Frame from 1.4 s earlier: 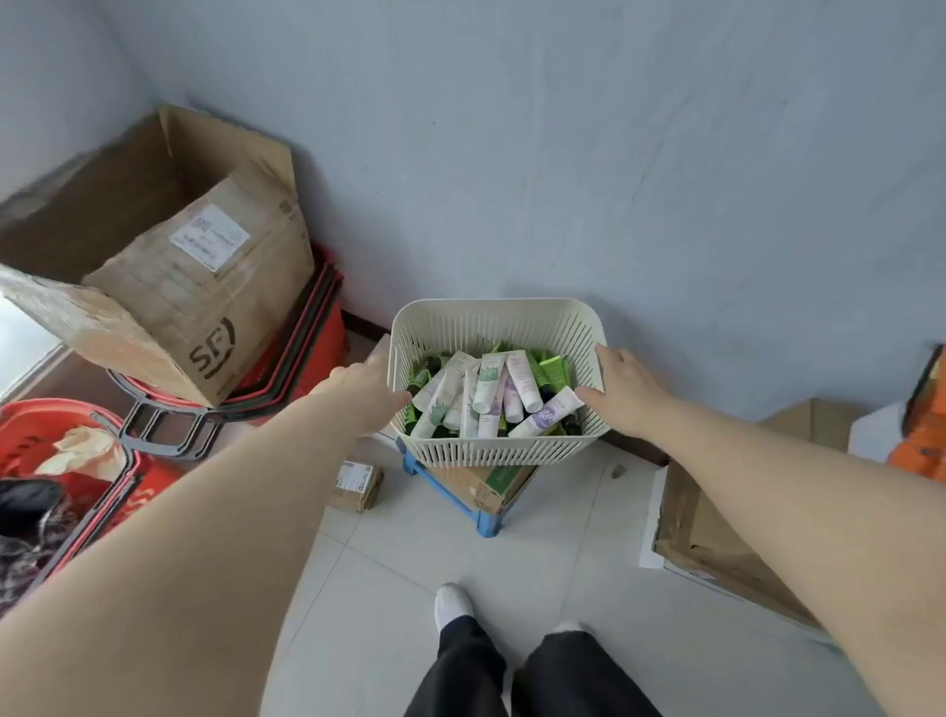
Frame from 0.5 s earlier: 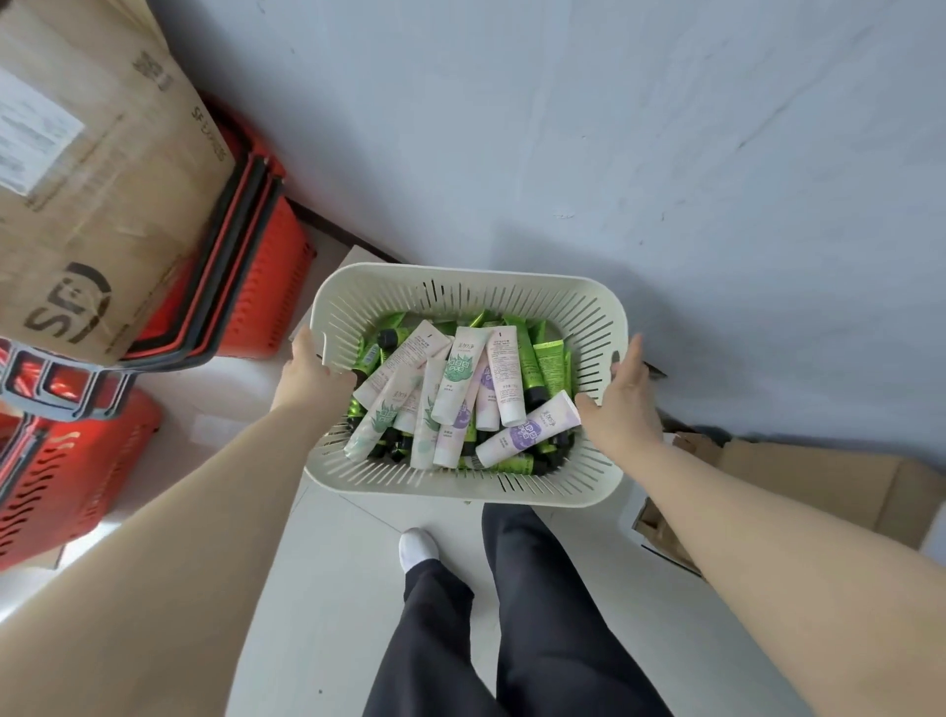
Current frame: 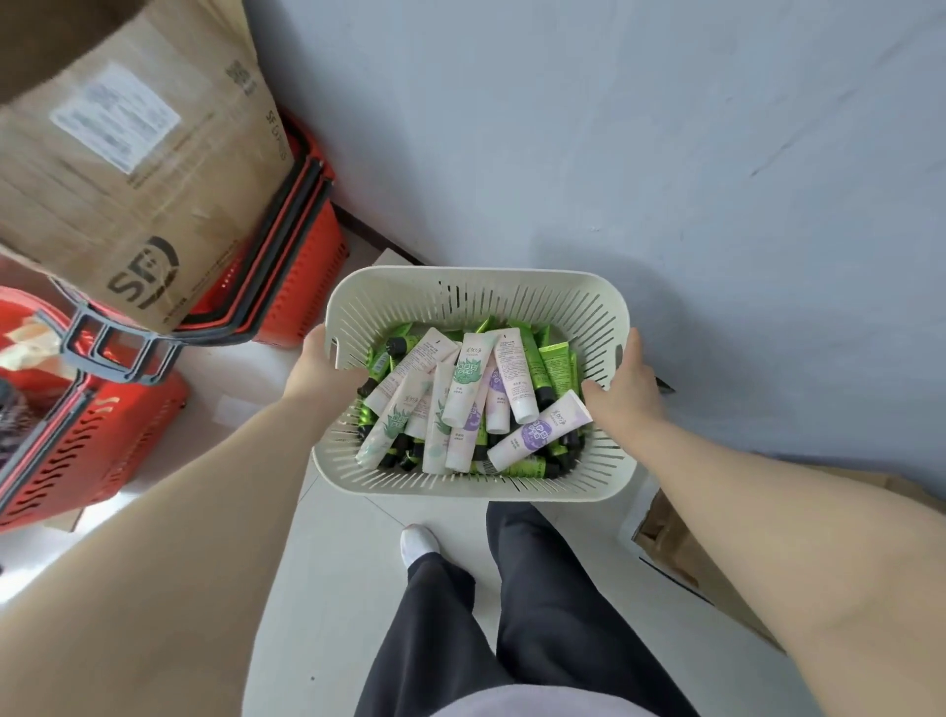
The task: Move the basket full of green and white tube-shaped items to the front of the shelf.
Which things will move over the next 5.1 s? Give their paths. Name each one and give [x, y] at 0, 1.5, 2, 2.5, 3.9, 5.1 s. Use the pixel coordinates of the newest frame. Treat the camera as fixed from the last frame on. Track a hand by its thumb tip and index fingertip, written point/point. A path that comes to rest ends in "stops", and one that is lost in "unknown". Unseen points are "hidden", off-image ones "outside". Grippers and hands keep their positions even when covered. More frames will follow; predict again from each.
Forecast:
white slotted plastic basket: [476, 383] outside outside outside hidden hidden
left hand: [360, 372]/[327, 323] outside outside outside unknown
right hand: [590, 381]/[631, 327] outside outside outside unknown

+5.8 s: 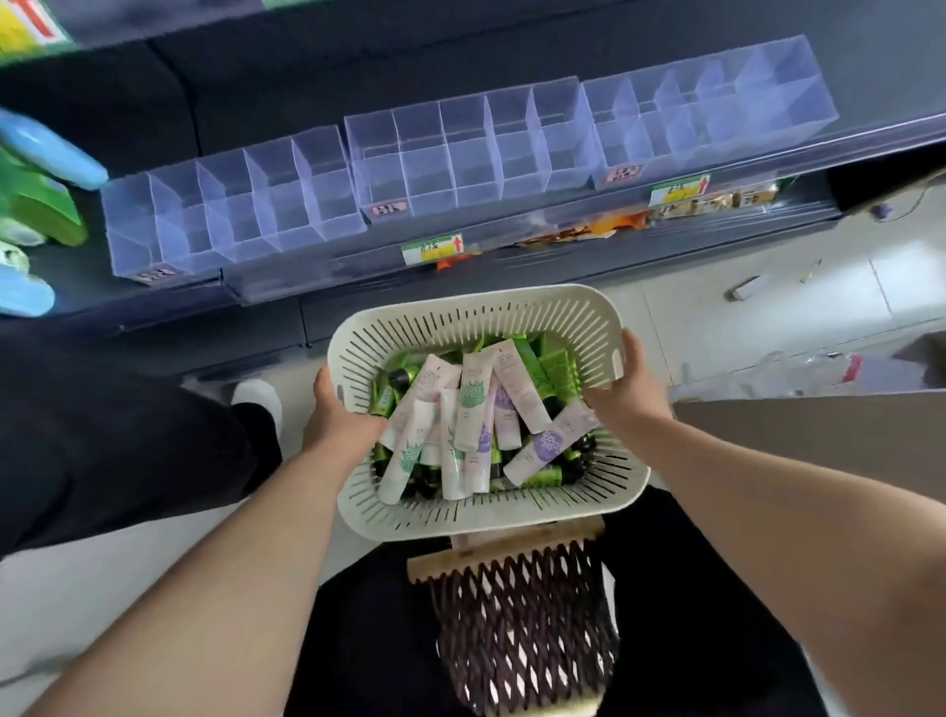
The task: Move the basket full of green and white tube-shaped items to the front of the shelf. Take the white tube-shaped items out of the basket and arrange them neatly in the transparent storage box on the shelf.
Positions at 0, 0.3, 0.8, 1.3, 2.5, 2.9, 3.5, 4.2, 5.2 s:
white slotted plastic basket: [485, 414] [488, 374] [480, 343] [488, 347] stops
transparent divided storage box: [234, 205] [234, 205] [234, 205] [234, 205] [234, 205] [234, 205] [234, 205] [297, 207] [343, 204]
transparent divided storage box: [470, 149] [470, 149] [470, 149] [470, 149] [470, 149] [470, 149] [470, 149] [527, 140] [561, 149]
transparent divided storage box: [707, 112] [707, 112] [707, 112] [707, 112] [707, 112] [707, 112] [707, 112] [709, 105] [746, 101]
left hand: [387, 418]/[329, 362] [399, 382]/[354, 345] [411, 367]/[368, 332] [444, 351]/[453, 345] [449, 321]/[456, 321] [400, 317]/[413, 304] [345, 271]/[316, 216] [393, 245]/[384, 196] [432, 338]/[438, 318]
right hand: [589, 385]/[624, 324] [577, 352]/[598, 299] [563, 340]/[580, 292] [527, 348]/[511, 320] [513, 326]/[497, 312] [488, 309]/[463, 293] [441, 236]/[425, 179] [493, 221]/[498, 172] [523, 327]/[514, 311]

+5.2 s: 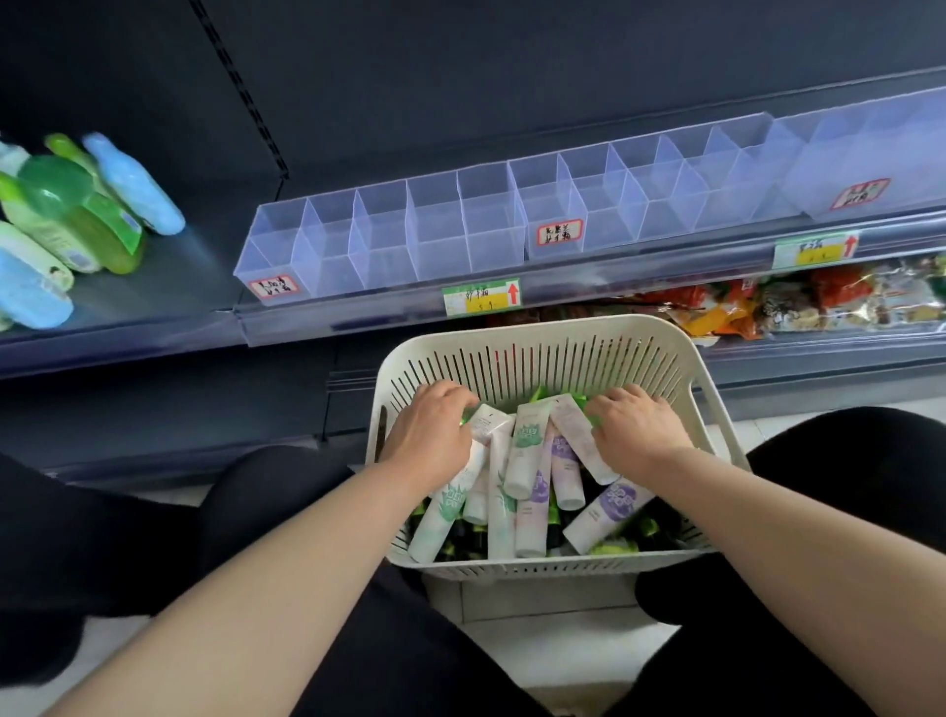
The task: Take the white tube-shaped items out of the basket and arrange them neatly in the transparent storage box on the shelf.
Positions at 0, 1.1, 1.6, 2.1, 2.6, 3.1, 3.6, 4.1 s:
white tube with purple print: [582, 439] [598, 417] [617, 414] [620, 414] [589, 404] [529, 168] [486, 123] [488, 139]
white tube with green print: [526, 448] [526, 448] [526, 448] [566, 445] [483, 382] [423, 192] [443, 139] [460, 140]
left hand: [464, 414]/[477, 391] [497, 414]/[503, 403] [528, 424]/[517, 430] [577, 456]/[551, 443] [490, 360]/[476, 352] [404, 152]/[394, 138] [420, 98]/[415, 61] [441, 94]/[438, 65]
right hand: [598, 420]/[585, 402] [593, 405]/[602, 404] [610, 386]/[626, 403] [617, 387]/[627, 392] [583, 380]/[583, 354] [574, 112]/[545, 98] [501, 71]/[485, 52] [496, 109]/[485, 75]

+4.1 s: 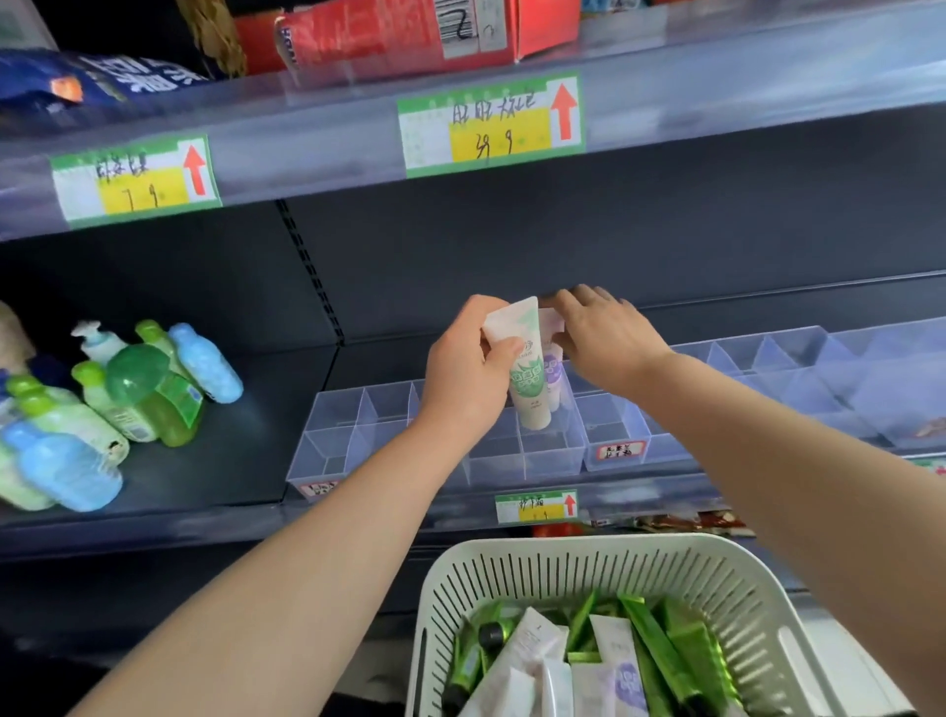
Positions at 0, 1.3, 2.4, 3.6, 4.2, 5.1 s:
white tube with green print: [523, 364] [546, 416] stops
white tube with purple print: [593, 693] [593, 693] [593, 693] outside [603, 615] [486, 342]
white tube with green print: [556, 692] [556, 692] [556, 692] outside [493, 568] [438, 401]
left hand: [511, 337]/[510, 314] [542, 450]/[565, 414] [521, 682]/[532, 632] [574, 688]/[566, 670] [476, 526]/[479, 523] [379, 353]/[391, 353]
right hand: [557, 330]/[546, 298] [635, 500]/[620, 457] outside/[588, 658] [663, 676]/[647, 644] [619, 589]/[599, 562] [501, 301]/[484, 285]

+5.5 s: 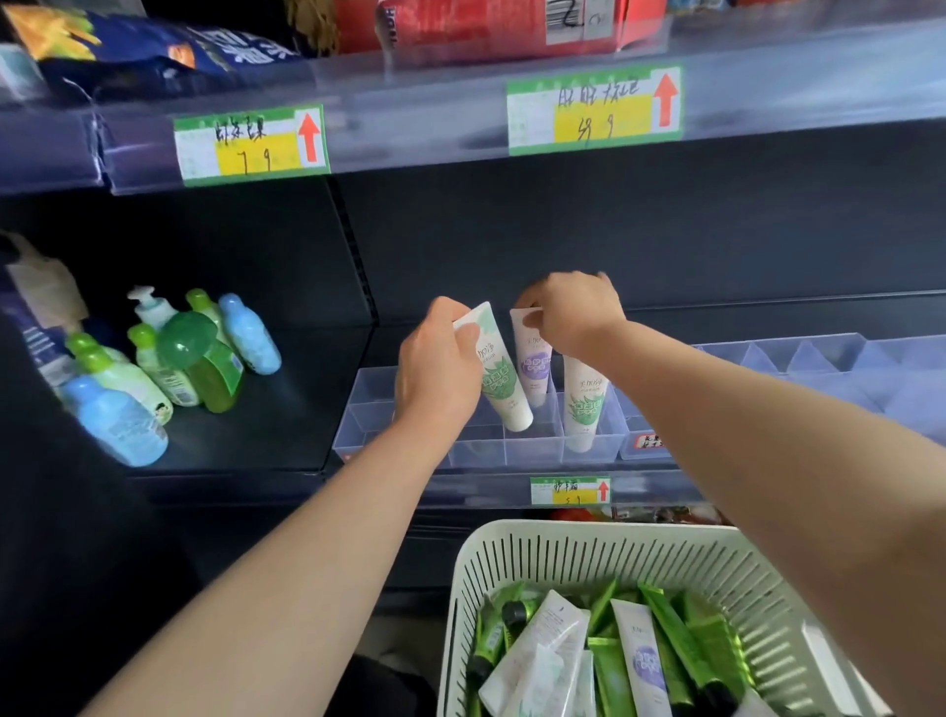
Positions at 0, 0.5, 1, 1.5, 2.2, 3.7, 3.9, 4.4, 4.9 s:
white tube with green print: [497, 368] [520, 383] [535, 393] [543, 403] [534, 401] stops
white tube with purple print: outside outside outside outside outside [610, 613] [598, 582] [580, 527] [459, 356]
white tube with green print: [534, 687] [534, 687] [534, 687] [534, 687] [534, 687] [471, 507] [457, 462] [460, 390] [412, 404]
left hand: [458, 319]/[465, 319] [505, 329]/[511, 331] [521, 343]/[536, 336] [544, 379]/[546, 359] [586, 626]/[591, 608] [455, 472]/[459, 455] [434, 425]/[444, 410] [432, 371]/[441, 350] [376, 361]/[384, 346]
right hand: [535, 308]/[516, 302] [560, 302]/[545, 282] [602, 363]/[594, 313] [627, 439]/[617, 383] [721, 713]/[711, 663] [599, 543]/[582, 522] [594, 513]/[573, 494] [584, 469]/[564, 451] [470, 307]/[461, 292]

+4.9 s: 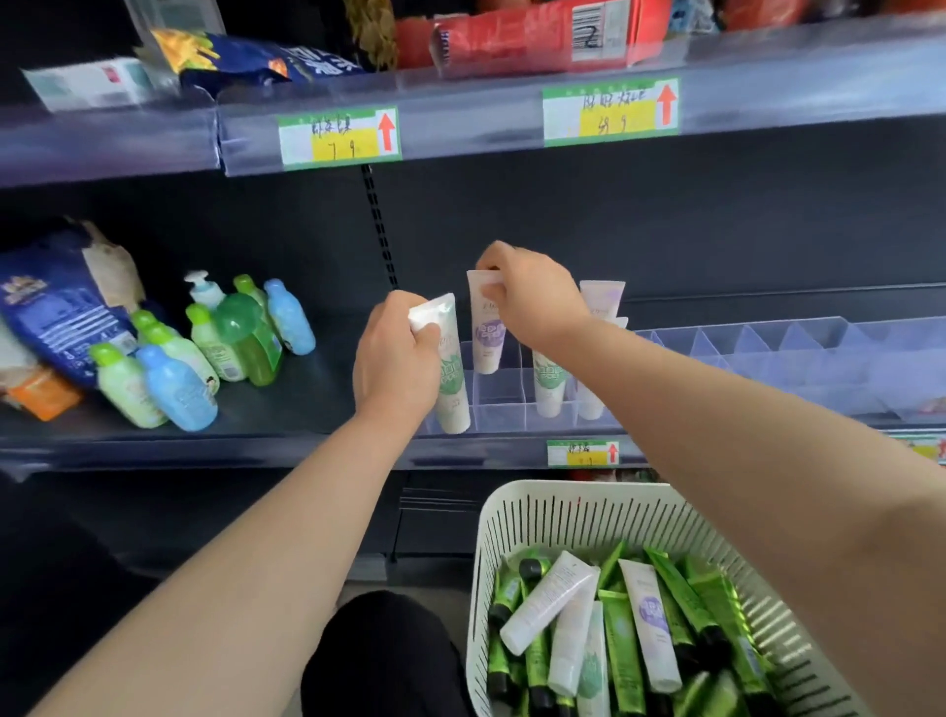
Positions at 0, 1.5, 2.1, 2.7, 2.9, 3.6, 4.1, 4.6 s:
white tube with green print: [445, 365] [488, 372] [479, 367] stops
white tube with purple print: [650, 624] [650, 624] [650, 624] [650, 624] [645, 623] [647, 633] [639, 573] [648, 593]
white tube with purple print: [545, 602] [545, 602] [545, 602] [545, 602] [552, 588] [552, 583] [544, 558] [549, 581]
left hand: [418, 323]/[424, 311] [464, 330]/[481, 303] [548, 484]/[562, 477] [554, 582]/[555, 561] [559, 589]/[554, 569] [557, 564]/[557, 550] [551, 513]/[542, 519] [557, 540]/[548, 549]
right hand: [496, 280]/[488, 269] [557, 367]/[533, 339] [637, 531]/[606, 503] [641, 591]/[632, 559] [624, 599]/[626, 547] [633, 585]/[624, 570] [634, 535]/[615, 523] [644, 560]/[624, 549]

